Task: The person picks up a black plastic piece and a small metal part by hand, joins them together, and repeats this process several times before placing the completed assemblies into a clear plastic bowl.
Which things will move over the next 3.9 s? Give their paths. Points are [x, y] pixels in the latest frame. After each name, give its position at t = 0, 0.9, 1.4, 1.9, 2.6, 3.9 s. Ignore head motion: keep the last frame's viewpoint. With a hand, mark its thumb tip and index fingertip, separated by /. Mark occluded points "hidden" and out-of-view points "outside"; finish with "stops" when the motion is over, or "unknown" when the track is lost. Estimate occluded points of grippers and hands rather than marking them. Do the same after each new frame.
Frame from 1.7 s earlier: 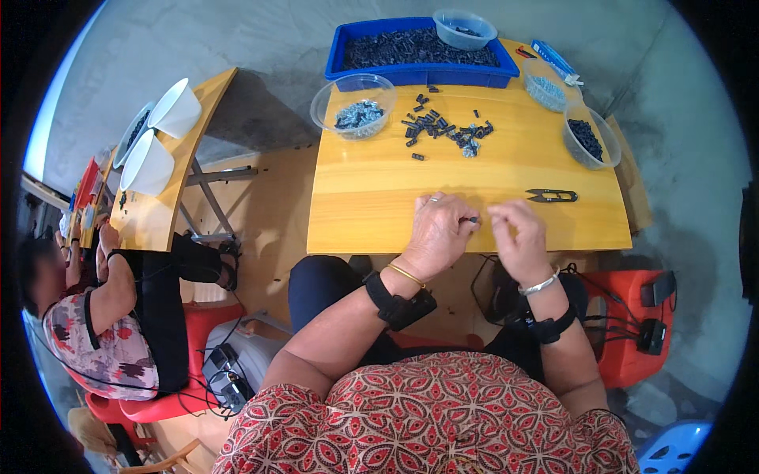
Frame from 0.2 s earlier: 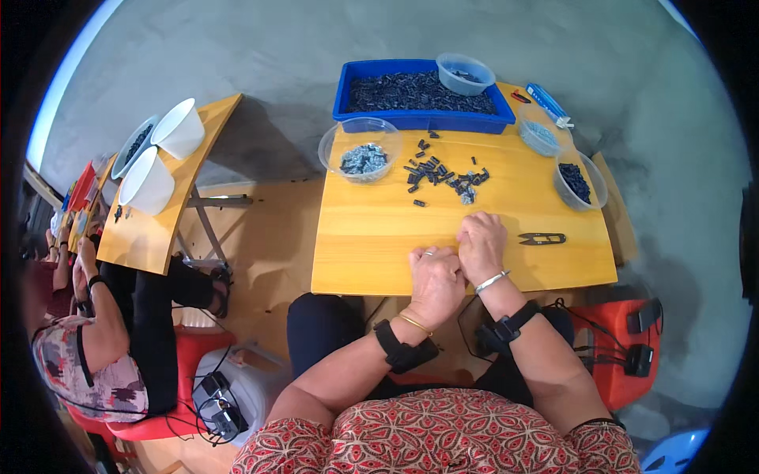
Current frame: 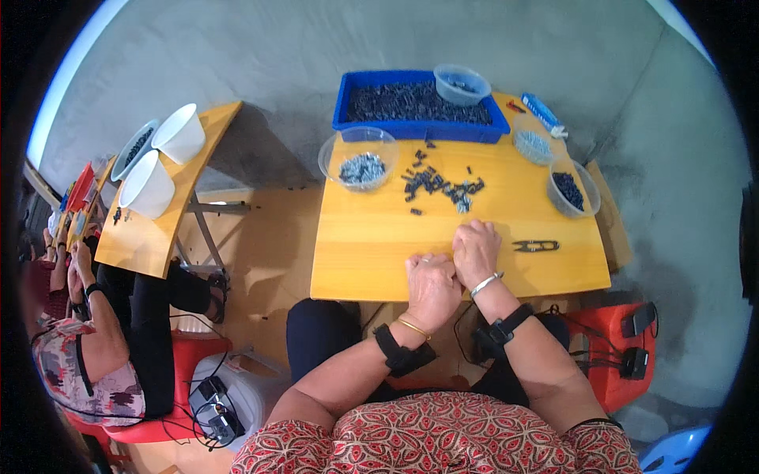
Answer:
black plastic assembly: hidden [487, 276] [483, 285] [481, 283] [584, 170] hidden
left hand: [455, 275]/[453, 281] [472, 274]/[481, 281] [470, 291]/[474, 288] [467, 284]/[473, 288] [459, 262]/[465, 261] [435, 250]/[442, 246]
right hand: [460, 241]/[460, 245] [495, 279]/[497, 273] [511, 280]/[508, 267] [493, 288]/[492, 274] [589, 177]/[592, 176] [448, 257]/[445, 250]

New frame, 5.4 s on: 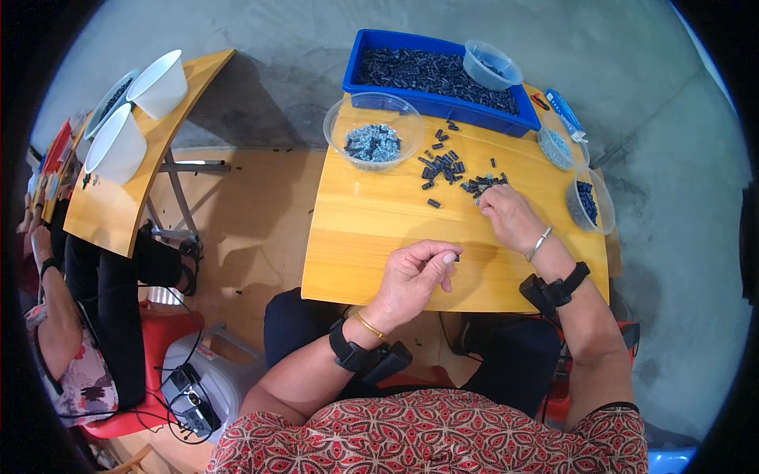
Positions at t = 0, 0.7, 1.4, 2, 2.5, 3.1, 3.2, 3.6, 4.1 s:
black plastic piece: [457, 257] [453, 252] [503, 329] [510, 326] [507, 327] [502, 315] [505, 314] [492, 307] [500, 295]
small metal part: hidden [506, 245] [536, 331] [524, 330] [518, 323] [511, 316] hidden hidden hidden
left hand: [450, 256]/[460, 253] [448, 251]/[459, 247] [494, 312]/[512, 321] [496, 323]/[514, 317] [496, 321]/[506, 320] [490, 307]/[501, 313] [490, 306]/[501, 313] [479, 295]/[487, 305] [485, 286]/[495, 295]
right hand: [487, 211]/[489, 210] [516, 245]/[511, 237] [539, 335]/[543, 323] [531, 333]/[533, 327] [521, 334]/[527, 335] [522, 333]/[530, 295] [508, 343]/[520, 297] [488, 348]/[506, 295] [504, 300]/[507, 295]

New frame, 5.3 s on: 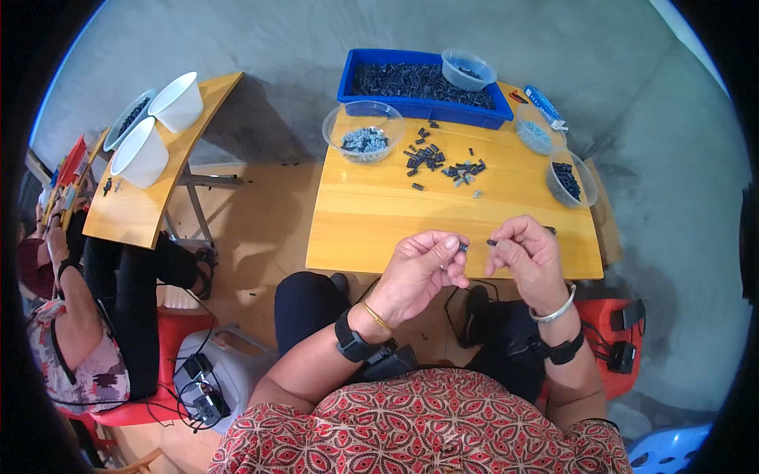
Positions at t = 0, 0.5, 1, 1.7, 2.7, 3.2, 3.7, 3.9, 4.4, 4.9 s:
black plastic piece: [463, 246] [477, 268] [482, 278] [463, 259] [468, 257] [455, 252] hidden hidden hidden [461, 240]
black plastic piece: [492, 243] [485, 273] [488, 281] [470, 263] [470, 258] [459, 252] hidden hidden hidden hidden
left hand: [449, 237]/[465, 242] [461, 256]/[480, 260] [470, 272]/[483, 268] [449, 256]/[460, 251] [456, 253]/[465, 245] [455, 255]/[456, 252] [454, 257]/[453, 257] [453, 257]/[451, 260] [454, 256]/[450, 261] [460, 247]/[455, 252]
right hand: [500, 242]/[500, 239] [496, 272]/[498, 268] [498, 280]/[500, 278] [482, 266]/[477, 263] [472, 262]/[477, 261] [471, 258]/[470, 258] [466, 211]/[461, 206] [462, 217]/[458, 213] [461, 221]/[459, 228] [485, 214]/[483, 212]

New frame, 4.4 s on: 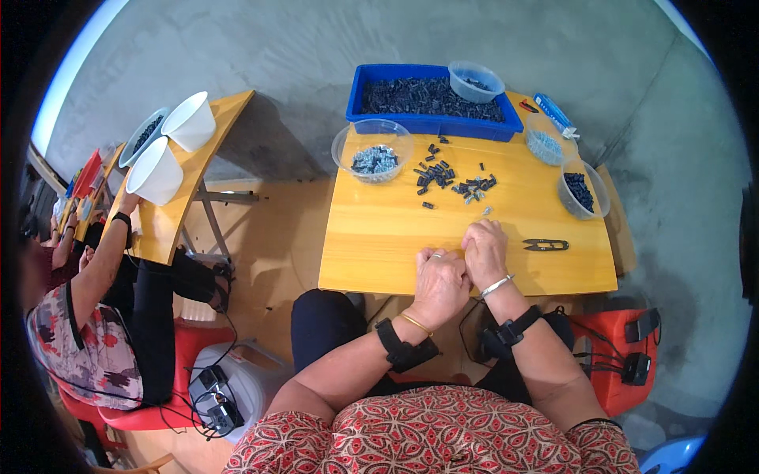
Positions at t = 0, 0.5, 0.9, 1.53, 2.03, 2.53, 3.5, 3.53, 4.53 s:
pile of black plastic pieces: [453, 180] [453, 180] [453, 180] [453, 180] [453, 180] [453, 180] [453, 180] [453, 180] [430, 185]
black plastic piece: hidden [469, 259] [481, 271] [508, 300] [503, 292] hidden hidden hidden hidden
left hand: [464, 275]/[460, 280] [469, 265]/[464, 271] [492, 270]/[493, 285] [499, 310]/[504, 301] [487, 294]/[489, 295] [472, 246]/[476, 252] [459, 249]/[469, 250] stops
right hand: [471, 239]/[469, 246] [493, 232]/[491, 230] [504, 286]/[511, 276] [526, 302]/[523, 291] [507, 297]/[509, 288] [588, 165]/[591, 160] [433, 162]/[428, 148] [434, 162]/[429, 148] [428, 190]/[418, 167]

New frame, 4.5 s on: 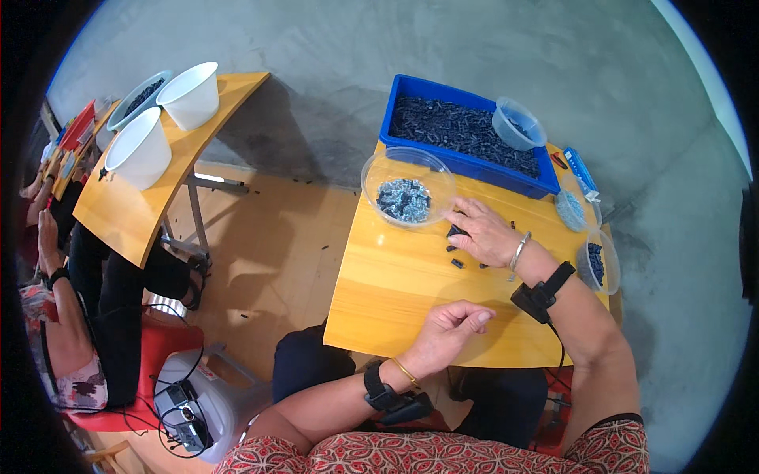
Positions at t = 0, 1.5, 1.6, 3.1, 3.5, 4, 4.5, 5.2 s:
clear plastic bowl of metal parts: [407, 188] [407, 188] [407, 188] [433, 208] stops
pile of black plastic pieces: [460, 236] [480, 257] [480, 257] [496, 256] stops
left hand: [484, 315]/[492, 316] [464, 292]/[471, 282] [465, 292]/[473, 283] unknown
right hand: [455, 239]/[448, 210] [480, 275]/[472, 242] [478, 274]/[470, 241] [483, 249]/[484, 246] [529, 254]/[528, 251] [504, 328]/[503, 326] [501, 328]/[501, 327] [512, 274]/[512, 272]

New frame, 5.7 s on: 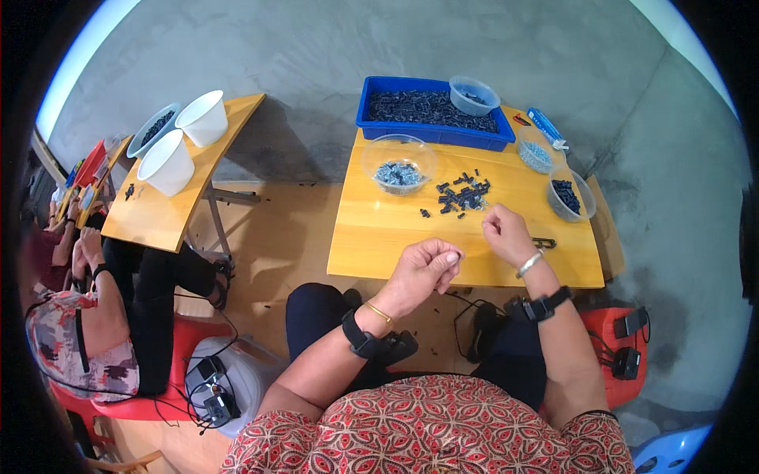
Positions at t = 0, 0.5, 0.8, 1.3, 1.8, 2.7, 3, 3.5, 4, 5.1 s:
black plastic piece: [459, 255] [486, 292] [491, 305] [498, 308] [494, 310] [476, 293] [436, 266] [427, 255] [440, 264] [464, 283]
small metal part: hidden [521, 283] [518, 301] [510, 309] hidden hidden hidden hidden hidden hidden
black plastic piece: hidden hidden hidden hidden hidden hidden hidden hidden [471, 257] [477, 284]
left hand: [456, 260]/[461, 259] [479, 294]/[491, 287] [485, 310]/[495, 300] [490, 315]/[497, 303] [487, 311]/[492, 307] [469, 292]/[473, 292] [431, 269]/[434, 270] [421, 257]/[425, 257] [433, 267]/[441, 261] [453, 283]/[464, 277]
right hand: [487, 224]/[488, 223] [521, 285]/[525, 279] [527, 300]/[523, 291] [517, 308]/[518, 300] [510, 314]/[509, 312] [466, 327]/[479, 275] [459, 272]/[460, 252] [462, 218]/[466, 213] [478, 252]/[476, 251] [487, 281]/[486, 278]

